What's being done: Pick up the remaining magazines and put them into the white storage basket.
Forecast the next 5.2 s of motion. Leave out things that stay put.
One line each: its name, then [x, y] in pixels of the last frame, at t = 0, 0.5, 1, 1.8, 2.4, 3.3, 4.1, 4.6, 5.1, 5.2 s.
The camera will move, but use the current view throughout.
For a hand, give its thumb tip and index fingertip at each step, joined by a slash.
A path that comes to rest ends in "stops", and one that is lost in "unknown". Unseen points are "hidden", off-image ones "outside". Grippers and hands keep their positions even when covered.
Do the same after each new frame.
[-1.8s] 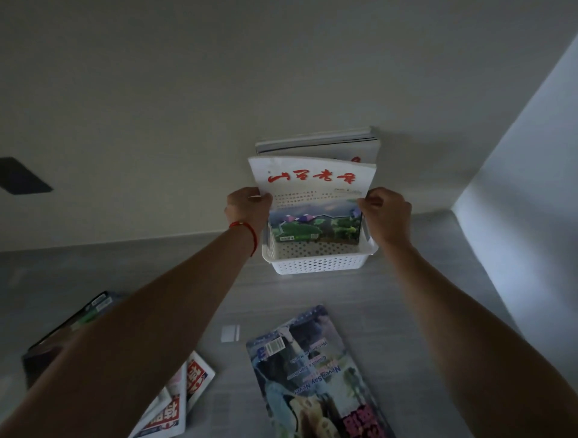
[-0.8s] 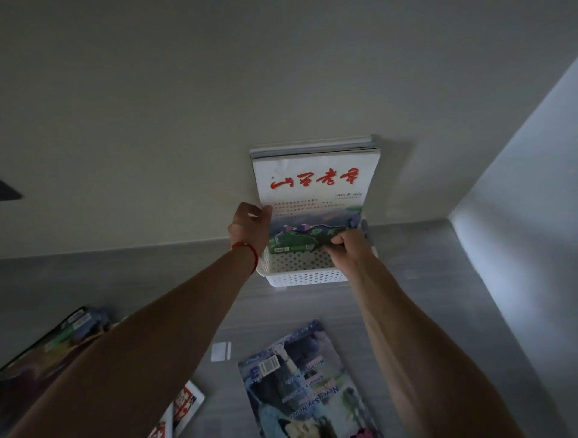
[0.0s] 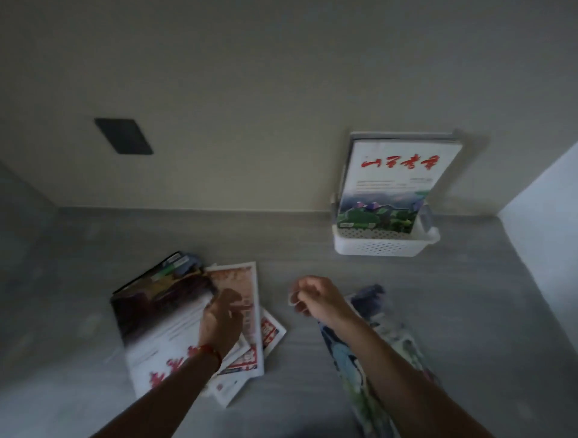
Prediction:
white magazine with brown landscape cover: [169, 330] [158, 335] [209, 333] [414, 161] [391, 191] [393, 181] stops
white magazine with brown landscape cover: hidden [190, 336] [190, 336] [190, 336] [190, 336] [190, 336] [199, 337] [279, 277] [355, 224] [371, 206]
left hand: [233, 318]/[239, 303] [206, 365]/[198, 327] [234, 300]/[243, 271] [352, 165]/[358, 158] [348, 179]/[348, 191] [237, 316]/[252, 300] [211, 370]/[221, 328] [245, 259]/[246, 250] [329, 205]/[329, 200] [338, 193]/[339, 188]
right hand: [302, 295]/[291, 294] [216, 347]/[235, 319] [251, 296]/[252, 292] [469, 164]/[467, 168] [437, 184]/[432, 190] [341, 274]/[335, 269] [216, 357]/[230, 339] [325, 293]/[357, 277] [412, 244]/[412, 234] [434, 222]/[433, 220]

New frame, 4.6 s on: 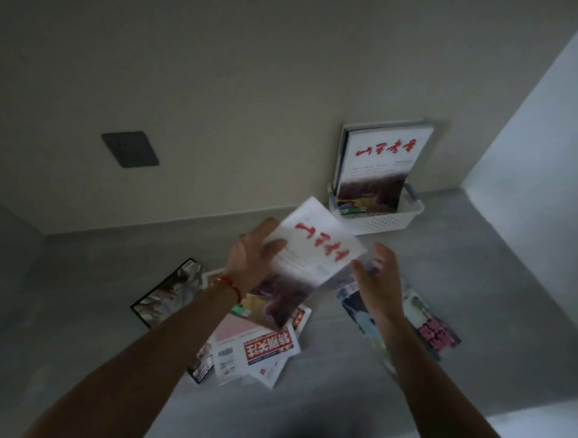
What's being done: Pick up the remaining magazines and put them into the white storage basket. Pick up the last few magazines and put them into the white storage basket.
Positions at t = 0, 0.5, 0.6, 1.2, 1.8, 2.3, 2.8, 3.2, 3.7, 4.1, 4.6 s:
white magazine with brown landscape cover: [296, 264] [363, 203] [376, 185] [381, 175] [391, 163] [414, 141] stops
magazine with peach cover and red title: [250, 334] [250, 334] [250, 334] [250, 334] [250, 334] [250, 313] [252, 311] [290, 290] [356, 254] [394, 163] [376, 180]
left hand: [284, 239]/[280, 233] [349, 183]/[346, 180] [353, 173]/[353, 169] [347, 170]/[344, 169] [334, 202]/[334, 190] [235, 338]/[237, 311] [249, 335]/[244, 293] [304, 264]/[305, 251] [333, 224]/[342, 215] [366, 151]/[366, 153] [352, 168]/[351, 171]
right hand: [352, 261]/[374, 244] [413, 209]/[411, 202] [427, 188]/[426, 188] [421, 165]/[418, 165] [415, 189]/[408, 179] [292, 312]/[292, 309] [293, 324]/[289, 315] [327, 259]/[332, 247] [405, 248]/[400, 243] [438, 158]/[435, 160] [411, 178]/[405, 178]

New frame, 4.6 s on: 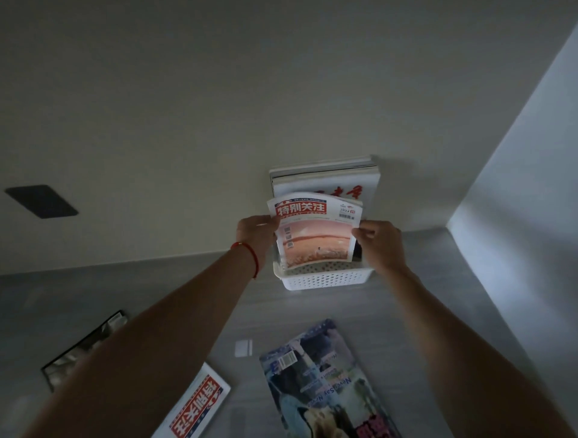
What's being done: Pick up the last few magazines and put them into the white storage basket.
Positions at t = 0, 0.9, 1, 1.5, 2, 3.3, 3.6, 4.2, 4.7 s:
magazine with blue and red sunset cover: [188, 406] [188, 406] [188, 406] [161, 407] [203, 368] [318, 233] [319, 229] stops
magazine with woman in blue and pink title: [325, 390] [325, 390] [325, 390] [325, 390] [325, 390] [325, 390] [325, 390] [320, 420] [299, 409]
left hand: [281, 219]/[279, 223] [172, 402]/[191, 372] [162, 423]/[180, 381] outside/[162, 398] [201, 333]/[215, 311] [278, 223]/[274, 220] [264, 249]/[270, 236] outside/[300, 400] [306, 362]/[328, 356]
right hand: [356, 230]/[351, 229] [242, 368]/[247, 370] [211, 400]/[222, 387] [198, 403]/[209, 397] [218, 310]/[219, 304] [357, 221]/[357, 218] [365, 254]/[360, 241] [362, 426]/[374, 415] [334, 385]/[338, 370]

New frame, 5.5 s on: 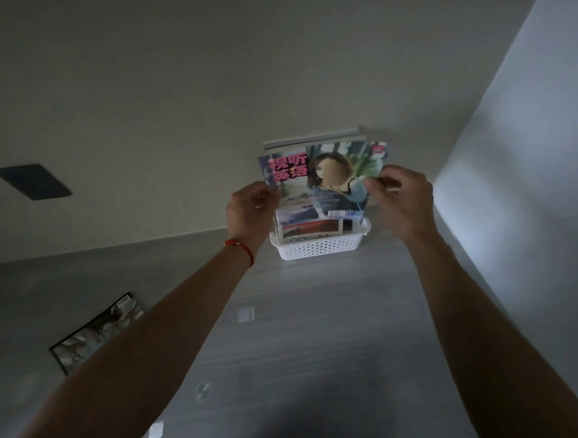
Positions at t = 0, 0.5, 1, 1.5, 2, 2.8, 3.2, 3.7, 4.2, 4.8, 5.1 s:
white perforated storage basket: [321, 244] [321, 244] [321, 244] [321, 244] [321, 244] [321, 244] [321, 244] [320, 242] [318, 247] [360, 316] [414, 368]
magazine with woman in blue and pink title: [322, 185] [313, 202] [301, 208] [301, 208] [301, 208] [301, 208] [301, 208] hidden hidden hidden hidden
black-bordered illustrated magazine: [98, 339] [98, 339] [98, 339] [111, 364] [137, 360] [306, 185] [311, 201] [309, 202] [309, 205] [372, 270] [445, 325]
left hand: [276, 194]/[278, 200] [283, 204]/[281, 218] [230, 274]/[236, 256] [142, 368]/[171, 337] [177, 330]/[181, 306] [270, 181]/[268, 182] [274, 202]/[274, 192] [293, 226]/[272, 204] [289, 226]/[282, 210] [342, 280]/[347, 261] [407, 318]/[418, 298]
right hand: [367, 180]/[368, 182] [345, 199]/[345, 200] [331, 247]/[330, 228] [205, 365]/[202, 347] [216, 383]/[226, 360] [341, 183]/[343, 189] [343, 199]/[341, 201] [334, 217]/[351, 194] [333, 216]/[350, 198] [401, 298]/[432, 287] [475, 365]/[527, 372]

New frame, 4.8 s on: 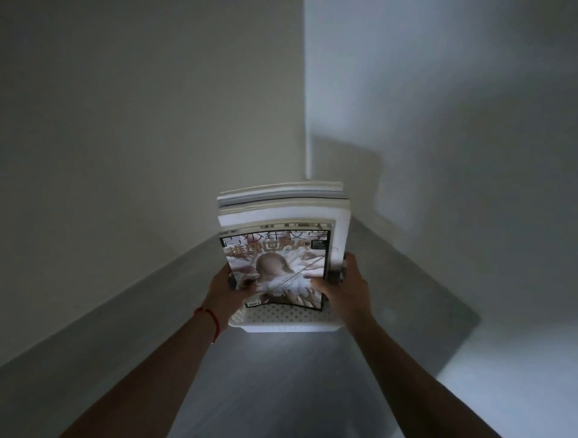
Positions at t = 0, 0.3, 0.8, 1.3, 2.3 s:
white perforated storage basket: [285, 316] [344, 336] [404, 319] [408, 309] [414, 313]
black-bordered illustrated magazine: [277, 268] [353, 287] [431, 273] [430, 265] [429, 265]
left hand: [257, 290]/[253, 270] [324, 295]/[324, 273] [391, 271]/[399, 251] [375, 256]/[388, 244] [373, 265]/[363, 252]
right hand: [311, 281]/[332, 257] [384, 306]/[417, 291] [466, 316]/[500, 303] [485, 338]/[494, 310] [498, 329]/[500, 324]

